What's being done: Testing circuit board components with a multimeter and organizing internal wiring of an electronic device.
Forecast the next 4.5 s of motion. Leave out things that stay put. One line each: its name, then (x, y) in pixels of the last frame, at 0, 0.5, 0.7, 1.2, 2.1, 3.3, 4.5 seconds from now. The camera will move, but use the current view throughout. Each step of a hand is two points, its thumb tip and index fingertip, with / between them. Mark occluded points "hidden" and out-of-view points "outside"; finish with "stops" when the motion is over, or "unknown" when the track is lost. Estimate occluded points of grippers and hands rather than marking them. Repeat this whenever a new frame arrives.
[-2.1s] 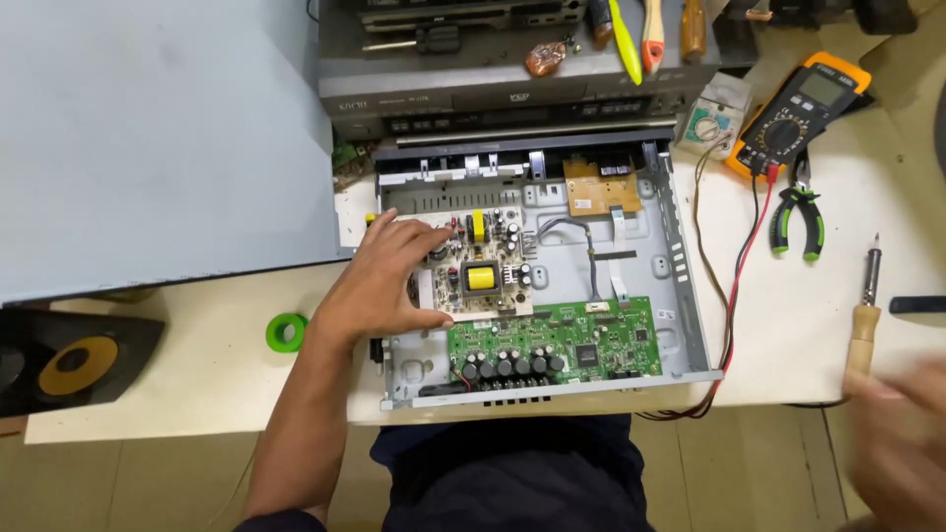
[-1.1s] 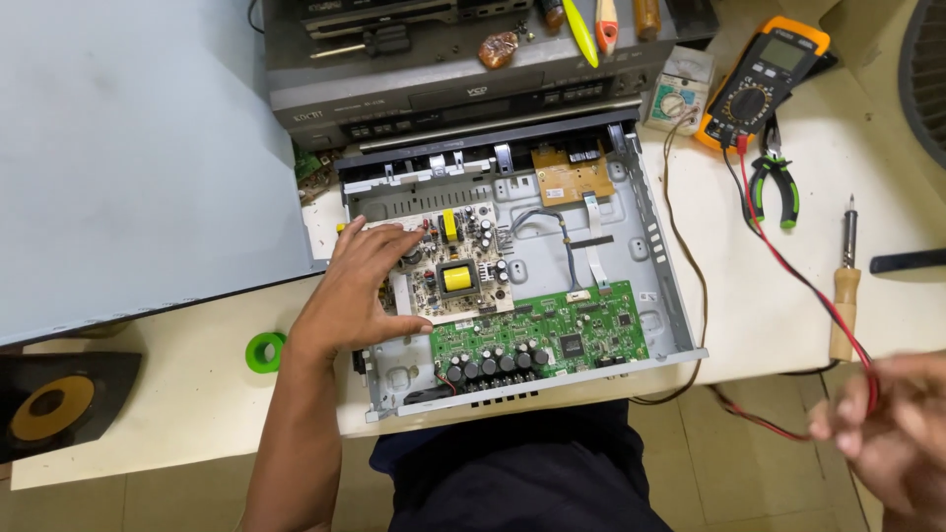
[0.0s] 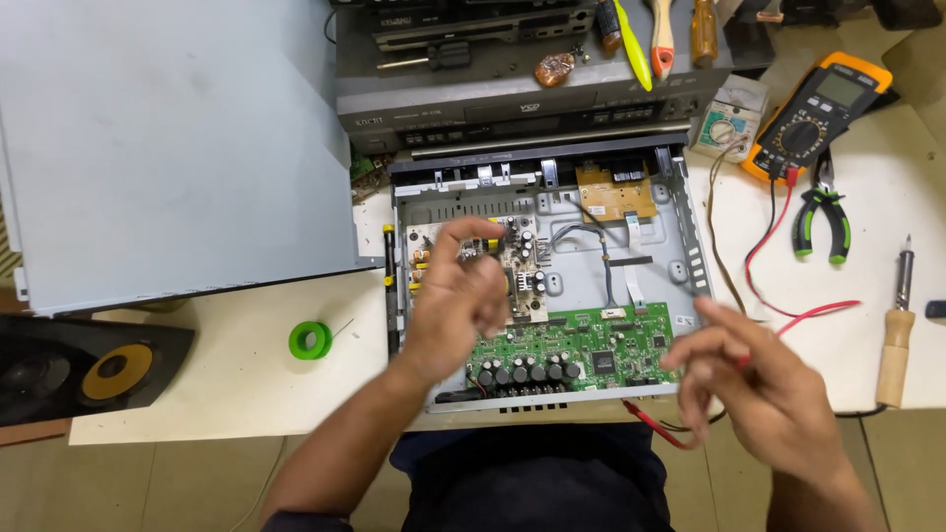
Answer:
red multimeter probe with lead: (645, 418) (665, 416) (674, 415) (509, 192) (532, 205) (540, 219) (547, 215)
black multimeter probe with lead: (500, 245) (394, 179) (477, 217) (515, 182) (517, 156) (464, 195) (484, 211)
left hand: (495, 271)/(505, 240) (397, 196)/(420, 152) (472, 231)/(503, 195) (532, 206)/(544, 173) (496, 219)/(540, 154) (482, 216)/(472, 184) (500, 226)/(501, 223)
right hand: (712, 372)/(710, 308) (799, 413)/(759, 383) (869, 354)/(813, 306) (662, 157)/(661, 143) (541, 210)/(532, 185) (543, 218)/(536, 218) (544, 212)/(541, 219)

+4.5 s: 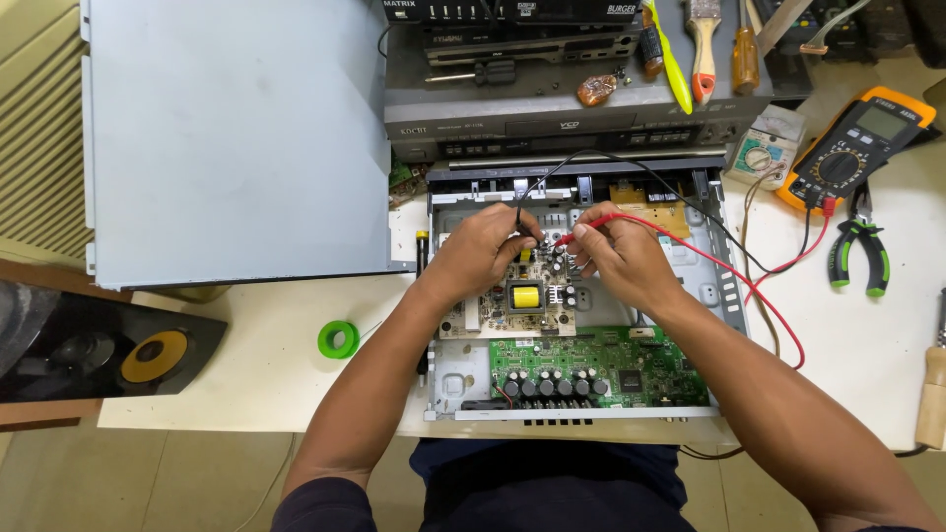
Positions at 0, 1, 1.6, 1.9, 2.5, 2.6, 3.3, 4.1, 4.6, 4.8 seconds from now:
red multimeter probe with lead: (582, 231) (576, 237) (572, 237) (565, 238) (564, 233) (565, 232) (563, 230) (569, 234) stops
black multimeter probe with lead: (520, 223) (523, 228) (522, 232) (520, 229) (524, 233) (525, 232) (525, 230) (494, 204) (507, 215) (506, 217)
left hand: (535, 239)/(536, 236) (534, 242)/(535, 238) (533, 241)/(536, 238) (533, 239)/(537, 236) (532, 241)/(539, 239) (532, 241)/(539, 239) (533, 240)/(537, 239) (506, 217)/(501, 216) (519, 225)/(522, 222) (527, 235)/(527, 229)
right hand: (579, 228)/(574, 235) (574, 233)/(571, 237) (569, 235)/(570, 234) (558, 241)/(563, 241) (556, 243)/(563, 239) (557, 242)/(562, 239) (553, 242)/(559, 243) (566, 232)/(560, 234) (584, 215)/(578, 225) (587, 213)/(577, 225)

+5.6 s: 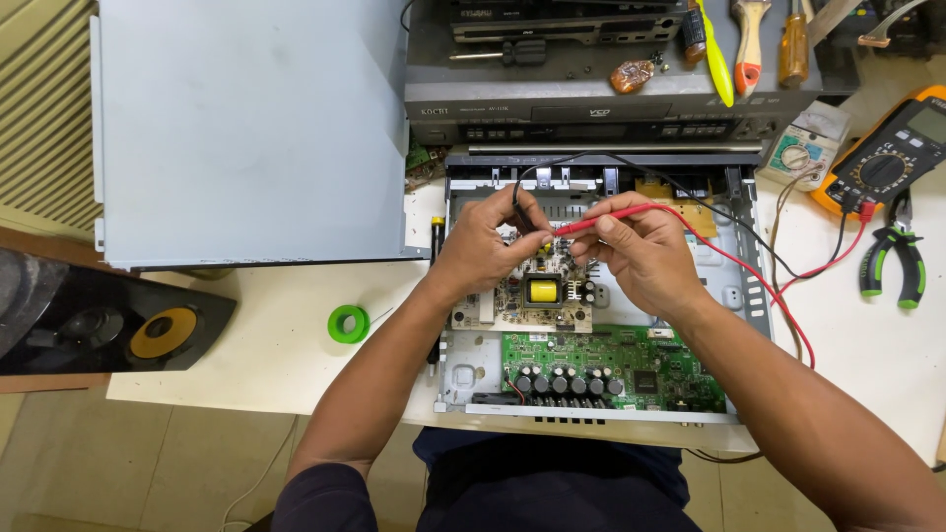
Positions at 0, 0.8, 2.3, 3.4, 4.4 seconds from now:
red multimeter probe with lead: (590, 223) (598, 215) (583, 224) (605, 208) (606, 234)
black multimeter probe with lead: (522, 214) (521, 212) (517, 199) (536, 190) (552, 229)
left hand: (547, 235)/(543, 224) (556, 239)/(539, 222) (545, 214)/(545, 213) (555, 200)/(559, 201) (564, 239)/(572, 238)
right hand: (602, 217)/(591, 213) (606, 208)/(594, 210) (570, 234)/(573, 230) (594, 215)/(592, 217) (593, 243)/(594, 239)

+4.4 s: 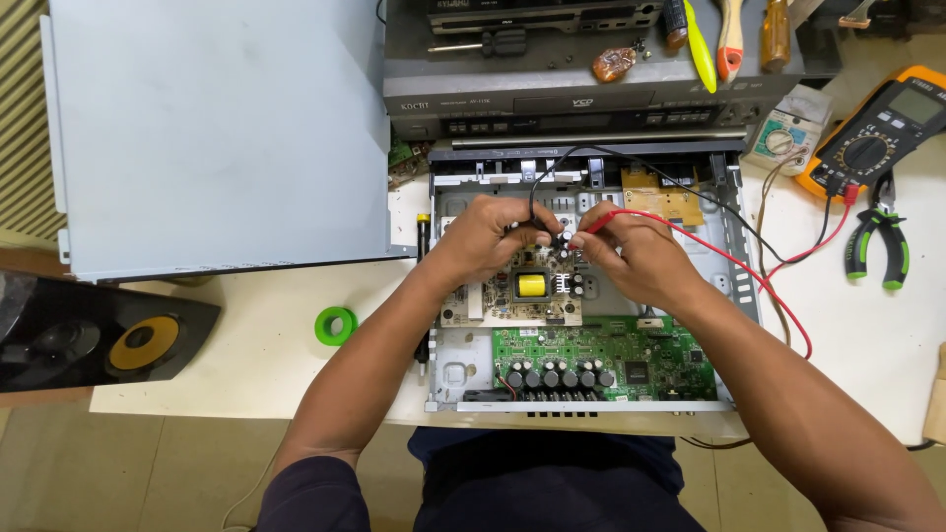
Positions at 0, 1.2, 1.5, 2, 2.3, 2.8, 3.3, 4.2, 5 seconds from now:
red multimeter probe with lead: (593, 226) (608, 214) (601, 224) (596, 230) (611, 221) (613, 247) (603, 262) (598, 261) (547, 302)
black multimeter probe with lead: (538, 223) (526, 214) (534, 225) (539, 229) (533, 225) (536, 232) (536, 233) (517, 217) (480, 234)
left hand: (550, 233)/(558, 231) (546, 222)/(556, 222) (551, 237)/(556, 235) (553, 237)/(561, 238) (550, 236)/(559, 236) (553, 247)/(562, 246) (553, 246)/(562, 245) (540, 229)/(547, 228) (500, 247)/(497, 248)
right hand: (581, 235)/(581, 231) (598, 216)/(596, 221) (584, 236)/(583, 239) (583, 235)/(582, 240) (598, 229)/(595, 232) (595, 264)/(591, 264) (586, 277)/(579, 273) (578, 270)/(576, 265) (538, 309)/(529, 304)

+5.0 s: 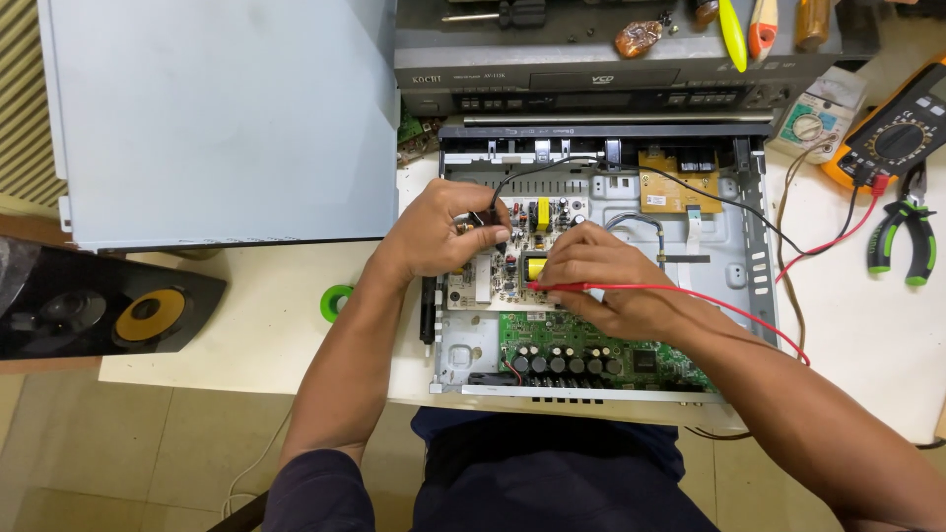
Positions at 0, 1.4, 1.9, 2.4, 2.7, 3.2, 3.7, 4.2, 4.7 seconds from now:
red multimeter probe with lead: (559, 287) (550, 244) (551, 236) (567, 226) (567, 223) (556, 223) stops
black multimeter probe with lead: (492, 214) (476, 189) (481, 187) (469, 178) (474, 176) (482, 182) (486, 183) (485, 183) (489, 191)
left hand: (513, 229)/(509, 230) (489, 174)/(481, 191) (494, 182)/(485, 195) (484, 168)/(477, 183) (492, 175)/(481, 186) (506, 183)/(502, 185) (508, 190)/(504, 191) (507, 188)/(503, 192) (512, 197)/(510, 200)
right hand: (549, 294)/(540, 288) (547, 249)/(537, 242) (552, 241)/(540, 231) (563, 228)/(553, 220) (564, 225)/(555, 218) (555, 226)/(541, 216) stops

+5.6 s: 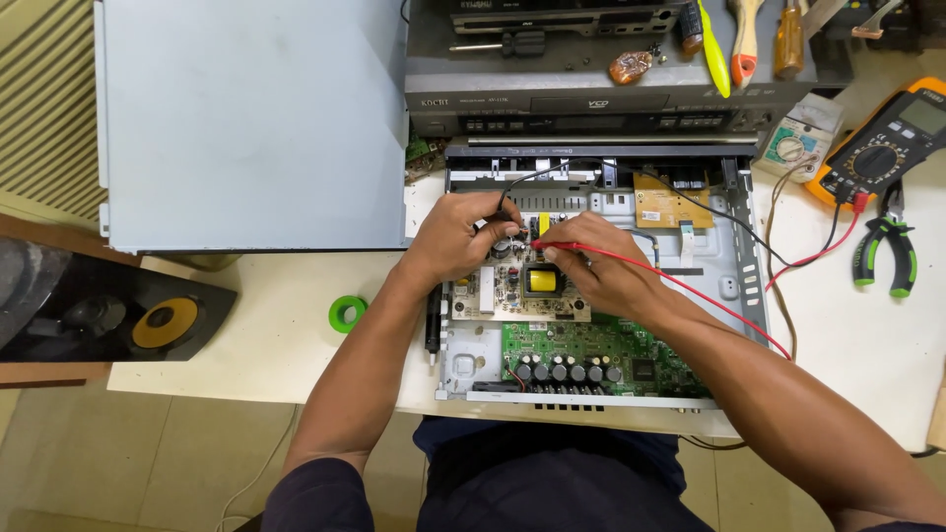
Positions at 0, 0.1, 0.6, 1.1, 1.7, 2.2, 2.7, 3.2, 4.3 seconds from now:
red multimeter probe with lead: (554, 245) (555, 244) (546, 257) (543, 261) (545, 256) (548, 256) (535, 268) stops
left hand: (521, 221)/(519, 224) (521, 221)/(518, 224) (516, 218)/(513, 221) (519, 230)/(515, 234) (518, 234)/(516, 238) (517, 232)/(514, 235) (516, 232)/(510, 240) stops
right hand: (551, 246)/(542, 247) (549, 246)/(541, 245) (543, 259)/(531, 257) (540, 265)/(528, 262) (544, 257)/(531, 256) (546, 257)/(532, 257) (534, 273)/(521, 267) stops

